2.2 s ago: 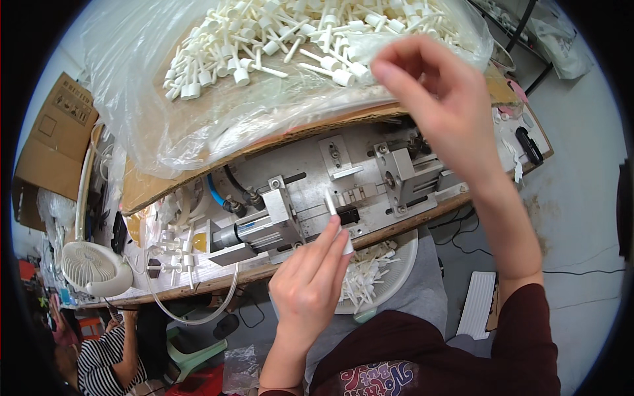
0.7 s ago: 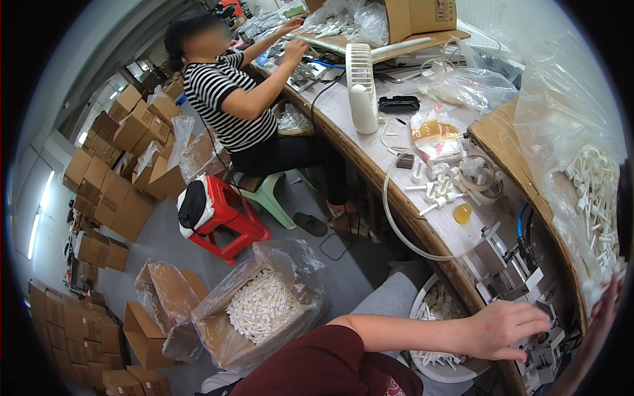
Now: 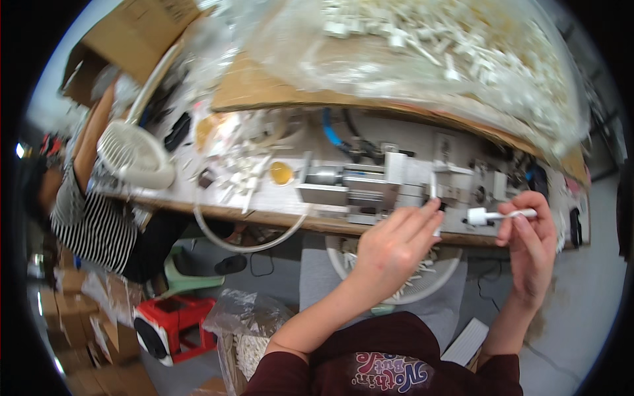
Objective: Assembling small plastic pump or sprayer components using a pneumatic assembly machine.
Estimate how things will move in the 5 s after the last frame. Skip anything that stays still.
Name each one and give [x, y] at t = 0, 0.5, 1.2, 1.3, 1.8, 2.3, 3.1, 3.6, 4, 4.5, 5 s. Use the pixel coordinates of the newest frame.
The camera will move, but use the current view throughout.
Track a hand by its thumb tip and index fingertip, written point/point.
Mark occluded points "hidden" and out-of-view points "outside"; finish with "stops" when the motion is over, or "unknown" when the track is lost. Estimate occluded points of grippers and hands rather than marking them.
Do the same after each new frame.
white plastic pump stem: [493, 215] [479, 259] [452, 218] [439, 210] [441, 186] [447, 180] hidden hidden hidden hidden hidden
white plastic pump stem: [451, 68] [451, 68] [451, 68] [451, 68] [454, 84] [472, 157] [460, 236] [454, 257] [457, 268] [451, 272] [454, 276]
left hand: [431, 240]/[439, 215] [431, 237]/[439, 218] [445, 255]/[457, 228] [437, 251]/[446, 224] [434, 237]/[438, 215] [443, 228]/[439, 214] [387, 281]/[385, 275] [392, 289]/[389, 286] [405, 294]/[410, 269] [408, 283]/[410, 251] [408, 264]/[409, 241]
right hand: [519, 215]/[515, 198] [491, 240]/[493, 232] [487, 155]/[487, 152] [490, 97]/[490, 94] [466, 95]/[456, 78] [484, 185]/[482, 162] [454, 253]/[465, 235] [450, 269]/[460, 254] [451, 280]/[461, 266] [445, 284]/[456, 269] [446, 289]/[456, 275]

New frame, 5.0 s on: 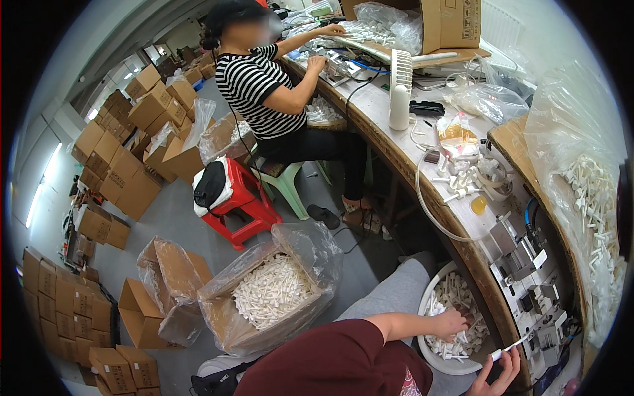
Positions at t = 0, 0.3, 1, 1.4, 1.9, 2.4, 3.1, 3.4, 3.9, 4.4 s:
white plastic pump stem: [507, 348] [505, 343] [504, 344] [504, 343] [503, 338] [503, 333] [497, 332] [497, 331] [502, 325] [508, 321]
left hand: [445, 341]/[462, 328] [456, 330]/[473, 314] [435, 329]/[458, 324] [495, 337]/[494, 332] unknown
right hand: [494, 355]/[506, 351] [494, 351]/[507, 346] [492, 354]/[506, 347] [492, 350]/[506, 344] [487, 347]/[501, 341] [481, 347]/[496, 340] [483, 342]/[495, 336] [485, 340]/[496, 334] stops

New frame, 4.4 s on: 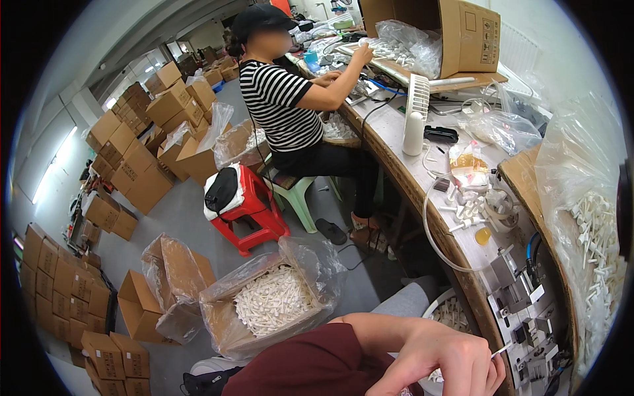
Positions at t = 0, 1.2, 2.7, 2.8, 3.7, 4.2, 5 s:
white plastic pump stem: [499, 351] [489, 357] [498, 356] [499, 355] [485, 355] [526, 327] [529, 325]
left hand: outside outside outside/[474, 392] [471, 390]/[478, 383] [465, 369]/[483, 360] [502, 345]/[515, 339] [508, 344]/[515, 339]
right hand: [477, 366]/[489, 360] [476, 366]/[487, 361] [478, 371]/[490, 363] [477, 371]/[491, 363] [476, 381]/[492, 379] [477, 377]/[491, 375] [493, 373]/[504, 370]

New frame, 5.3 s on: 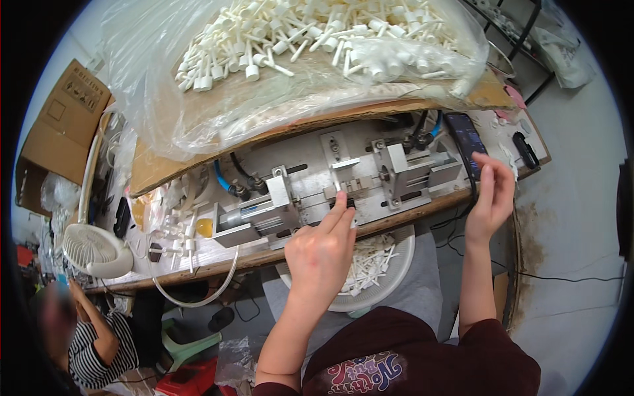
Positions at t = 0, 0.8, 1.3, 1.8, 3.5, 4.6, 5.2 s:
white plastic pump stem: hidden hidden hidden hidden [322, 206] [340, 198] [337, 189]
white plastic pump stem: hidden hidden hidden hidden [357, 87] [370, 233] [409, 184]
left hand: [350, 229]/[349, 214] [382, 286]/[379, 278] [376, 289]/[368, 254] [374, 296]/[371, 263] [332, 235]/[325, 208] [368, 251]/[362, 216] [348, 231]/[348, 213]

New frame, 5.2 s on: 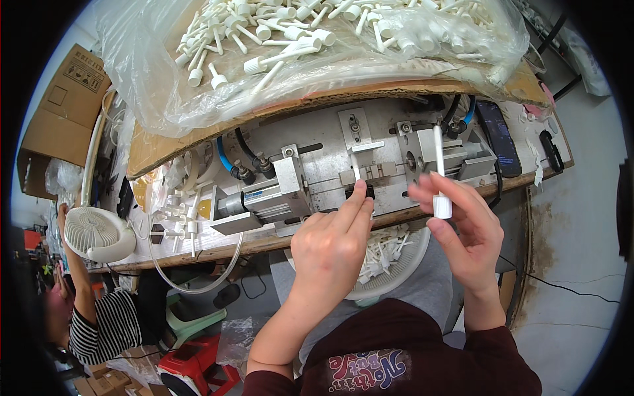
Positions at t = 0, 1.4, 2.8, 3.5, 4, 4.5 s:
white plastic pump stem: [440, 178] [356, 192] hidden hidden hidden hidden
white plastic pump stem: hidden hidden [377, 192] [371, 201] [357, 173] hidden
white plastic pump stem: hidden hidden [340, 197] [337, 225] [310, 223] [365, 205]
white plastic pump stem: hidden [236, 104] [316, 203] [317, 231] [296, 252] [315, 244]
white plastic pump stem: hidden hidden [305, 188] [304, 238] [275, 258] [296, 247]
left hand: [366, 222]/[368, 203] [254, 143]/[235, 101] [326, 207]/[370, 181] [330, 233]/[346, 225] [326, 248]/[323, 225] [339, 248]/[340, 226]
right hand: [428, 223]/[432, 178] [349, 154]/[359, 132] [362, 231]/[353, 215] [377, 235]/[378, 216] [366, 226]/[365, 209] [373, 242]/[377, 221]

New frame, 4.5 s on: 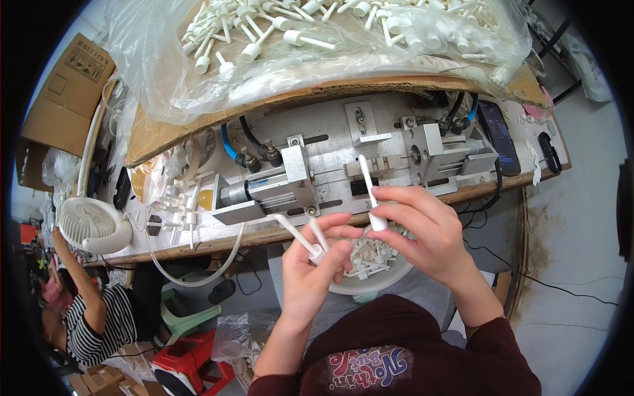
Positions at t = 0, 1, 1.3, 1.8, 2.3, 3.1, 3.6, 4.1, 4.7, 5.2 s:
white plastic pump stem: [319, 236] [361, 219] [367, 185] [362, 169] hidden hidden hidden hidden hidden hidden
white plastic pump stem: [299, 239] [304, 235] [308, 232] [323, 221] [356, 172] [364, 160] hidden hidden hidden hidden
white plastic pump stem: hidden hidden hidden hidden hidden hidden [372, 198] [362, 168] hidden hidden
white plastic pump stem: hidden hidden hidden hidden hidden hidden [410, 180] [429, 178] [372, 192] [360, 166]
white plastic pump stem: hidden hidden hidden hidden hidden outside [437, 170] [450, 196] [435, 167] [433, 176]
left hand: [343, 240]/[344, 218] [332, 228]/[343, 202] [341, 245]/[327, 200] [332, 262]/[311, 223] [363, 224]/[362, 203] [372, 217]/[373, 193] [374, 239]/[375, 211] [369, 214]/[371, 195] [383, 239]/[381, 211] [369, 216]/[370, 196]
right hand: [377, 234]/[382, 212] [373, 261]/[374, 238] [373, 227]/[376, 206] [371, 210]/[376, 195] [274, 6]/outside outside [406, 166]/[402, 161] [431, 197]/[435, 183] [409, 209]/[413, 176] [420, 211]/[434, 186]

